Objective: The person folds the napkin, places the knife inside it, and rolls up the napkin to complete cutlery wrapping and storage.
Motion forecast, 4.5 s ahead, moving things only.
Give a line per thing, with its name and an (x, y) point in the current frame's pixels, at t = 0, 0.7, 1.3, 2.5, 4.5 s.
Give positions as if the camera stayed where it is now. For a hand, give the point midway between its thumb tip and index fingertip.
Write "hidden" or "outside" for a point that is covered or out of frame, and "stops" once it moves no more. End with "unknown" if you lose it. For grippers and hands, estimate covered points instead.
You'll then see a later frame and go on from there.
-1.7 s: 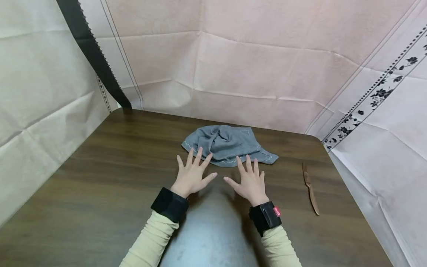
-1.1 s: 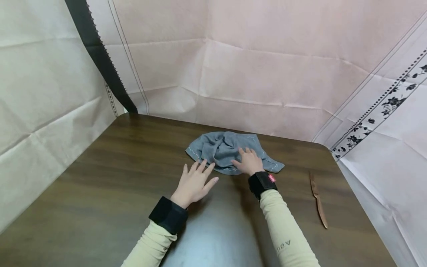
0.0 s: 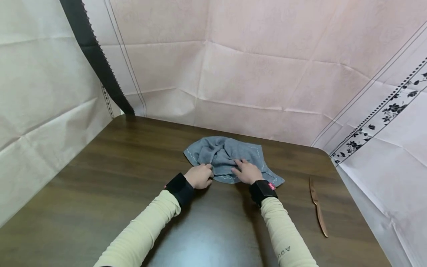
gray-blue cloth napkin: (227, 157) (224, 161) (225, 161) (218, 169) (216, 180)
left hand: (210, 181) (189, 170) (216, 187) (187, 180) (209, 197)
right hand: (232, 164) (252, 175) (246, 179) (261, 190) unknown

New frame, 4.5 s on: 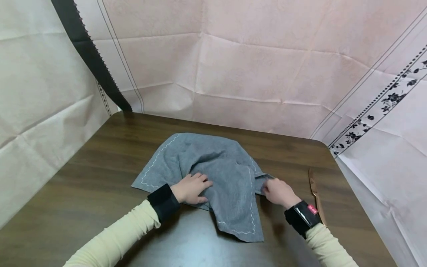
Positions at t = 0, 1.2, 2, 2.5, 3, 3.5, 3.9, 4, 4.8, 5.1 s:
gray-blue cloth napkin: (215, 175) (218, 186) (217, 186) (215, 185) (216, 184) (217, 182) (219, 182) (220, 182) (222, 179) (222, 176)
left hand: (209, 192) (206, 176) (173, 170) (170, 142) (181, 137) (169, 146) (184, 150) (181, 152) (179, 154) (183, 150)

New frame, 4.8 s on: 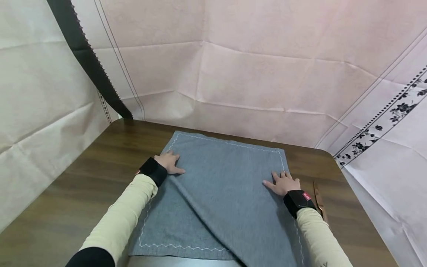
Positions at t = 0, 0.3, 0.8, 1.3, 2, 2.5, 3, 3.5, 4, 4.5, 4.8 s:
left hand: (180, 163) (184, 159) (182, 215) (170, 222) (178, 202) (143, 241) (140, 238) (146, 207) (182, 199) (169, 205) (168, 213)
right hand: (267, 178) (266, 174) (260, 191) unknown

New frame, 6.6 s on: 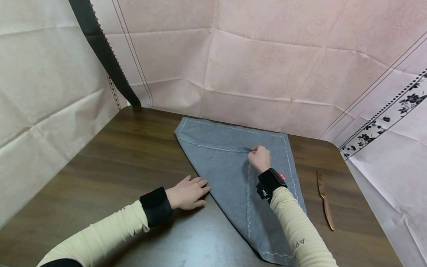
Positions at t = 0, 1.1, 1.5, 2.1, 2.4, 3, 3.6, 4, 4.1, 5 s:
gray-blue cloth napkin: (234, 175) (244, 168) (246, 165) (251, 161) (253, 158) (253, 158) (251, 158) (240, 160) (235, 161) (221, 170)
left hand: (206, 196) (219, 187) unknown
right hand: (250, 152) (268, 144) (274, 139) (281, 134) (283, 131) (262, 161) (257, 177) (253, 181) (251, 183) (245, 188)

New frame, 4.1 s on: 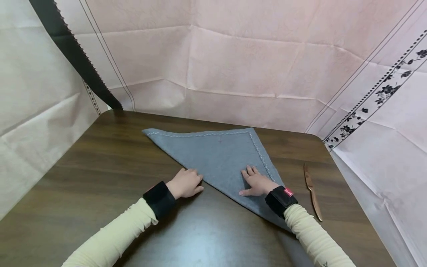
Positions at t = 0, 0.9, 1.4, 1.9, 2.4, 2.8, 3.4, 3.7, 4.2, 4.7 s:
gray-blue cloth napkin: (223, 160) (208, 171) (208, 170) (209, 170) (208, 176) (211, 180) stops
copper table knife: (312, 191) (312, 191) (312, 191) (312, 191) (312, 191) (312, 191) (311, 190) (312, 190) (311, 186) (317, 181)
left hand: (200, 186) (193, 205) (149, 185) (128, 177) (125, 189) (125, 195) (150, 191) stops
right hand: (239, 181) (234, 186) (271, 202) (283, 210) (287, 213) (290, 216) (313, 192) (314, 194) (313, 194) (316, 185)

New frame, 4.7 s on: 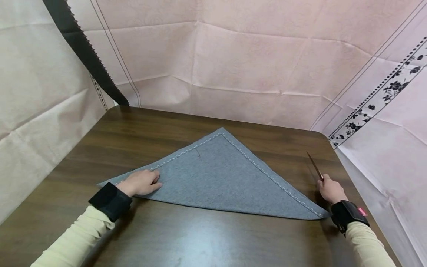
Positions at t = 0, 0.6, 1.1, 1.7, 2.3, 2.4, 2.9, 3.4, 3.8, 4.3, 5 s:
copper table knife: (322, 179) (313, 180) (300, 179) (286, 183) (277, 186) (275, 186) (270, 186) (263, 188) (259, 187) (252, 188) (236, 187)
right hand: (320, 182) (308, 177) (301, 181) (289, 184) (278, 186) (277, 186) (271, 187) (264, 188) (259, 188) (251, 189) (236, 187)

